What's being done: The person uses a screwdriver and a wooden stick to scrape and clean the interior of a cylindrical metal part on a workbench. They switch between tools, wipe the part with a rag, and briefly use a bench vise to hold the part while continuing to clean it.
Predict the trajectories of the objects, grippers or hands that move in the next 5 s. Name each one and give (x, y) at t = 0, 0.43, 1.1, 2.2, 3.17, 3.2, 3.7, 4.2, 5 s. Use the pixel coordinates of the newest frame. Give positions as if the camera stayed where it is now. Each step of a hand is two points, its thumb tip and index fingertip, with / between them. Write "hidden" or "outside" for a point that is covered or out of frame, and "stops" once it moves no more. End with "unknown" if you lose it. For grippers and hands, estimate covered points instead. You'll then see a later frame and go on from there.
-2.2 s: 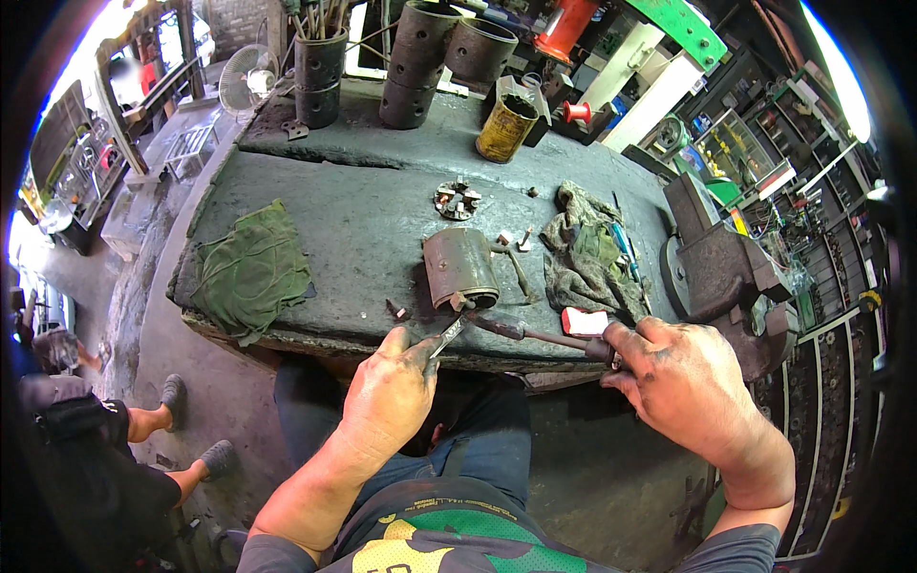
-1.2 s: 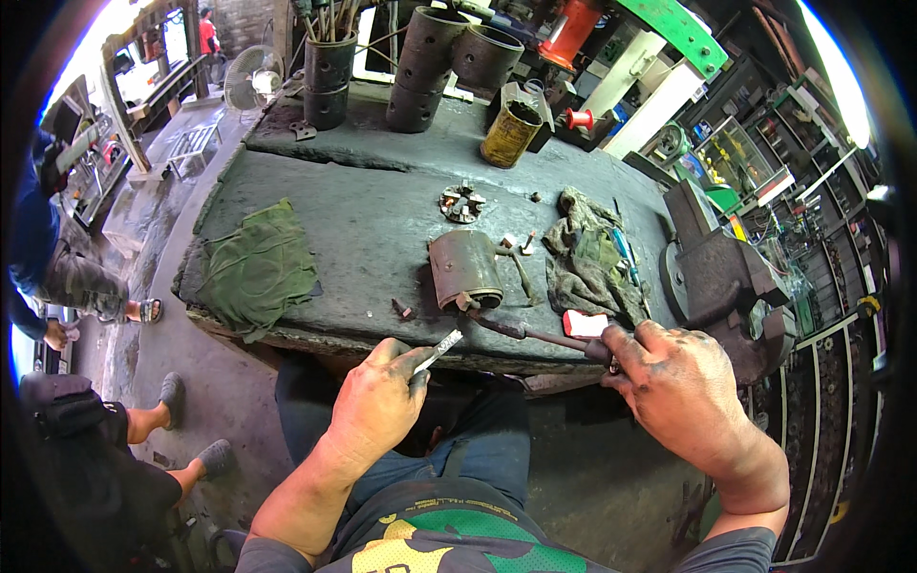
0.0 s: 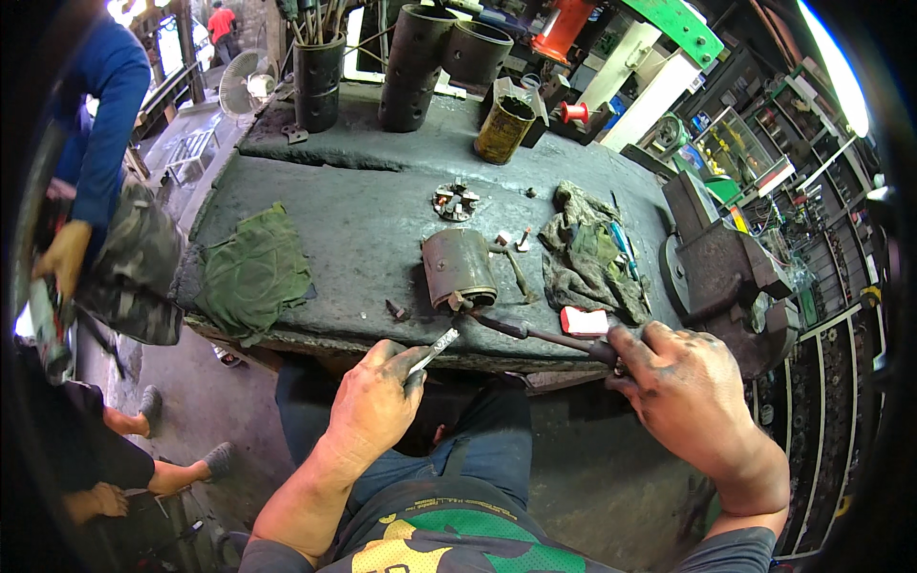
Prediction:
large soldering iron with dark handle: (565, 341) (641, 344) (591, 156) (500, 59) stops
flat silver solder bar: (431, 354) (376, 345) (353, 261) (355, 261) (343, 266) stops
cylindrical metal motor housing: (458, 268) (458, 268) (458, 268) (458, 268) (463, 300) stops
thin orange blade: hidden (630, 231) (630, 231) (621, 221) (561, 374) (559, 375) (528, 372) (510, 357) (494, 329)
left hand: (421, 377)/(425, 350) (371, 373)/(369, 345) (334, 273)/(321, 243) (343, 287)/(348, 241) (438, 338)/(466, 260) (440, 341)/(468, 261) (455, 347)/(477, 271) (459, 344)/(461, 270) (457, 336)/(464, 267)
right hand: (623, 387)/(623, 340) (668, 396)/(682, 356) (603, 177)/(576, 193) (615, 242)/(622, 233) (554, 406)/(555, 377) (547, 406)/(550, 376) (508, 395)/(512, 347) (494, 379)/(505, 329) (484, 373)/(488, 320)

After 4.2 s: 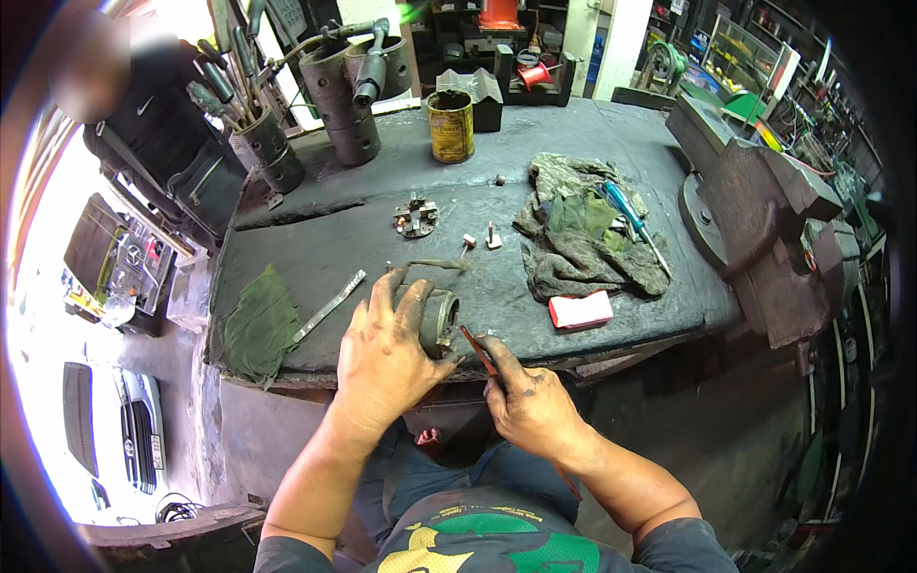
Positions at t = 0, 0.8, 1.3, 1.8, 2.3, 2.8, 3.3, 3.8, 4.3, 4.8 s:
thin orange blade: (489, 367) (466, 340) (464, 342) (463, 341) (463, 342) (464, 338) (461, 335) (479, 351) (462, 338) (463, 341)
right hand: (491, 388)/(489, 335) (476, 385)/(471, 329) (471, 384)/(470, 328) (469, 389)/(471, 335) (470, 399)/(474, 344) (477, 384)/(471, 332) (477, 384)/(472, 329) (487, 399)/(483, 347) (478, 387)/(471, 333) (473, 388)/(470, 332)

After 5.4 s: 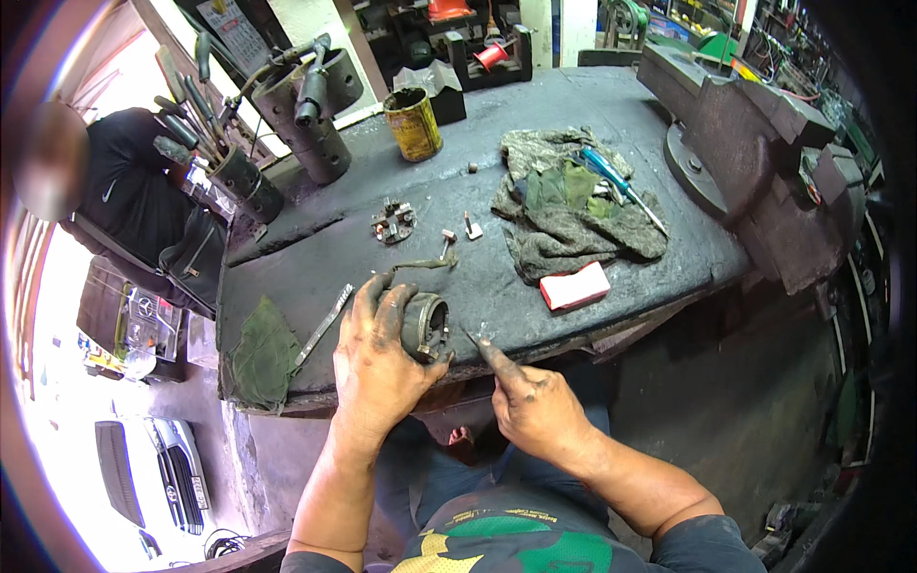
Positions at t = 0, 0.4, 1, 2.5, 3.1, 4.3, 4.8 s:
thin orange blade: (477, 344) (457, 339) (455, 339) (469, 350) (463, 347) (449, 350) (495, 358)
left hand: (435, 351)/(405, 289) (433, 358)/(410, 292) (431, 360)/(414, 291) (433, 363)/(414, 292) (432, 362)/(414, 291) (427, 362)/(433, 290) (427, 360)/(432, 287)
right hand: (492, 395)/(481, 338) (485, 388)/(468, 335) (483, 386)/(465, 332) (496, 396)/(479, 343) (489, 392)/(469, 339) (502, 385)/(460, 347) (513, 392)/(487, 348)

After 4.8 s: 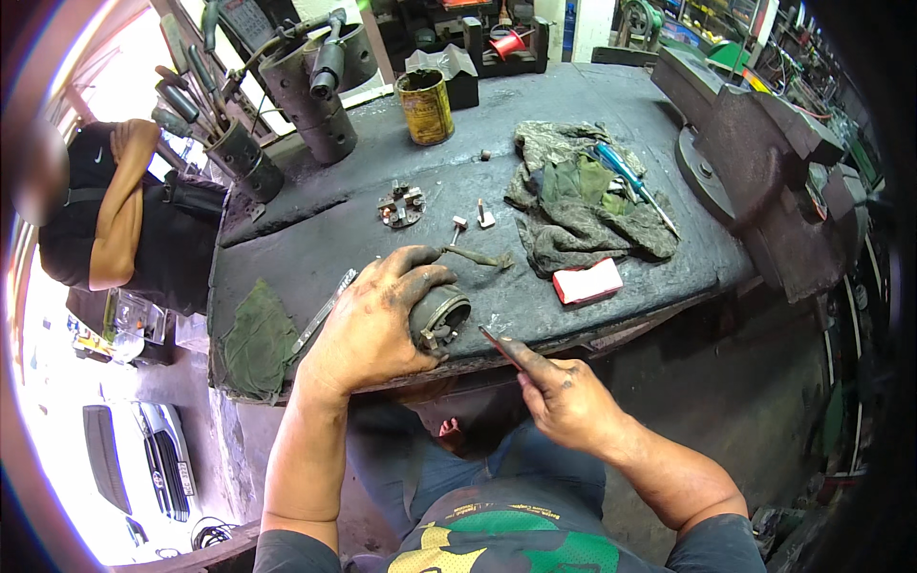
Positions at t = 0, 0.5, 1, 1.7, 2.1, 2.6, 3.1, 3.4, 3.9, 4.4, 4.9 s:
thin orange blade: (503, 351) (482, 357) (480, 358) (471, 345) (463, 348) (461, 345) (475, 352) (481, 361) (477, 361) (474, 363) (476, 354)
left hand: (433, 352)/(442, 276) (437, 349)/(443, 275) (438, 348)/(443, 275) (436, 350)/(442, 276) (436, 352)/(443, 276) (436, 349)/(441, 276) (433, 351)/(442, 277) (434, 350)/(441, 277) (436, 350)/(442, 277) (435, 352)/(441, 278) (444, 338)/(425, 267)
right hand: (519, 386)/(495, 341) (491, 380)/(473, 332) (490, 390)/(478, 335) (489, 378)/(469, 330) (491, 400)/(475, 347) (493, 391)/(470, 338) (494, 387)/(479, 335) (489, 380)/(469, 332) (485, 384)/(471, 338) (477, 385)/(469, 334) (478, 378)/(475, 328)

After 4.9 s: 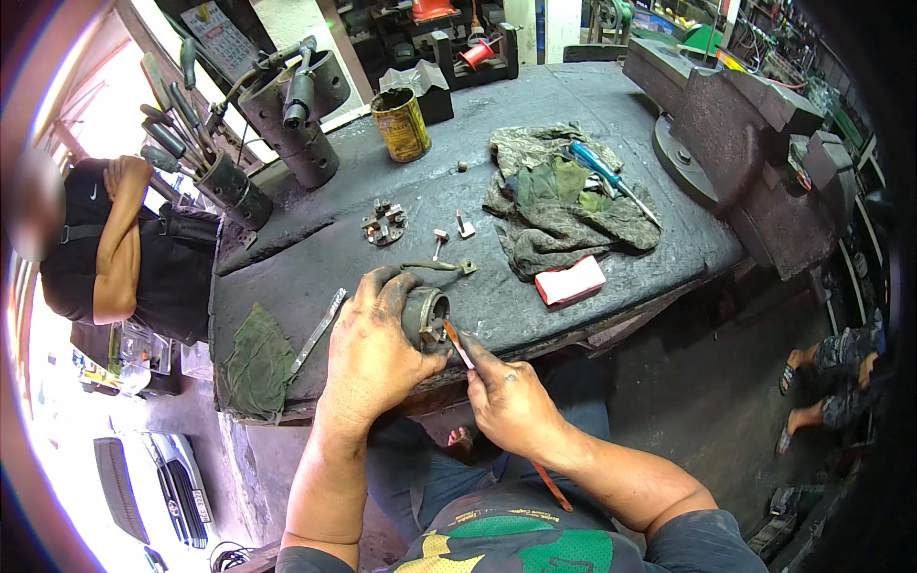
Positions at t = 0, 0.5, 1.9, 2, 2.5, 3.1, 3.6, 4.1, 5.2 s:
large soldering iron with dark handle: (298, 96) (298, 96) (298, 96) (298, 96) (298, 96) (298, 96) (298, 96) (298, 96) (391, 80)
cylindrical metal motor housing: (417, 315) (418, 315) (415, 326) (415, 326) (416, 326) (417, 325) (418, 324) (419, 323) (437, 304)
thin orange blade: (467, 361) (473, 370) (457, 340) (461, 344) (481, 359) (470, 364) (468, 371) (502, 313) (524, 218)
left hand: (434, 348)/(410, 281) (437, 344)/(406, 277) (425, 359)/(412, 287) (426, 359)/(413, 287) (426, 361)/(413, 289) (427, 359)/(412, 288) (430, 357)/(411, 286) (427, 362)/(419, 288) (453, 351)/(408, 273)
right hand: (471, 385)/(464, 336) (473, 388)/(470, 336) (487, 373)/(459, 332) (490, 375)/(465, 336) (495, 383)/(473, 337) (472, 384)/(461, 334) (473, 395)/(467, 341) (533, 368)/(516, 314) (457, 122)/(442, 96)

